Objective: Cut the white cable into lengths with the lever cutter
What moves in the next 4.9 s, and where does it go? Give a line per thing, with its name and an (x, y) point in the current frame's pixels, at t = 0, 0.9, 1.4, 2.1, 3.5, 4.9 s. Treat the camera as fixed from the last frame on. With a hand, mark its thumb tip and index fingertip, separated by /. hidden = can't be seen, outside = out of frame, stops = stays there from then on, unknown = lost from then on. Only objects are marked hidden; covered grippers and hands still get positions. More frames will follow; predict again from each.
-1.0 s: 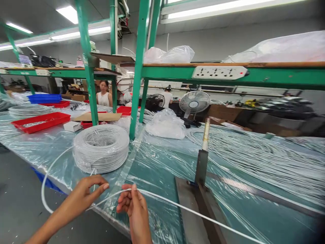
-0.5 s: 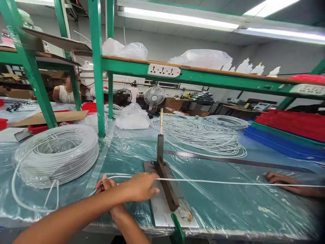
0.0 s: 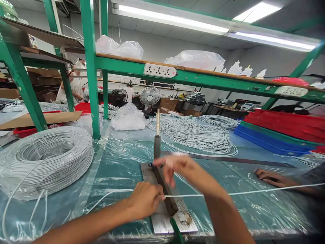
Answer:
cutter lever with blade and wooden handle: (157, 134) (164, 133) (189, 156) (195, 182) (196, 208) (196, 193)
white cable: (162, 197) (161, 192) (164, 194) (166, 191) (167, 188) (156, 183)
left hand: (161, 196)/(162, 200) (161, 192)/(162, 196) (163, 194)/(164, 196) (168, 190)/(161, 194) (165, 188)/(161, 191) (168, 183)/(159, 187)
right hand: (163, 160)/(153, 167) (173, 112)/(165, 120) (197, 149)/(197, 153) (209, 188)/(195, 177) (200, 226)/(195, 220) (207, 206)/(196, 191)

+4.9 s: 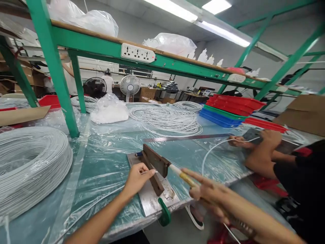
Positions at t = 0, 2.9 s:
cutter lever with blade and wooden handle: (178, 171) (142, 123)

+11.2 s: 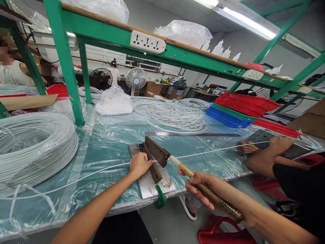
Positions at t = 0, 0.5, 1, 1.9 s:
cutter lever with blade and wooden handle: (178, 163) (177, 170) (177, 174) (157, 113)
white cable: (151, 161) (152, 161) (151, 160) (142, 174)
left hand: (152, 161)/(146, 164) (151, 161)/(146, 164) (152, 161)/(146, 164) (163, 172)/(150, 174)
right hand: (188, 178)/(179, 172) (180, 188)/(176, 181) (175, 196)/(175, 193) (169, 88)/(156, 97)

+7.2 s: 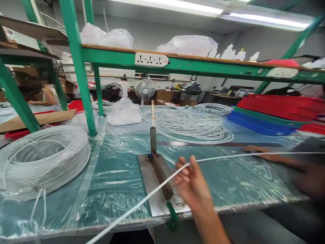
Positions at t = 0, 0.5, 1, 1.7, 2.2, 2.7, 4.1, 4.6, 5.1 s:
cutter lever with blade and wooden handle: (153, 125) (153, 125) (153, 125) (153, 125) (160, 124) (187, 164) hidden hidden (148, 124)
white cable: (173, 176) (125, 187) (141, 182) (156, 176) (160, 175) (159, 173) (146, 171) (137, 174) (119, 180)
right hand: (190, 154)/(183, 161) (126, 179)/(115, 185) (101, 189)/(100, 200) (153, 109)/(152, 114) (172, 102)/(160, 113) (194, 166)/(190, 163) unknown

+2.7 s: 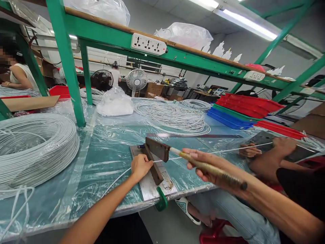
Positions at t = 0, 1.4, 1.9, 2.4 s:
cutter lever with blade and wooden handle: (179, 153) hidden hidden (143, 115)
white cable: (151, 162) (140, 161) (133, 165) (118, 173)

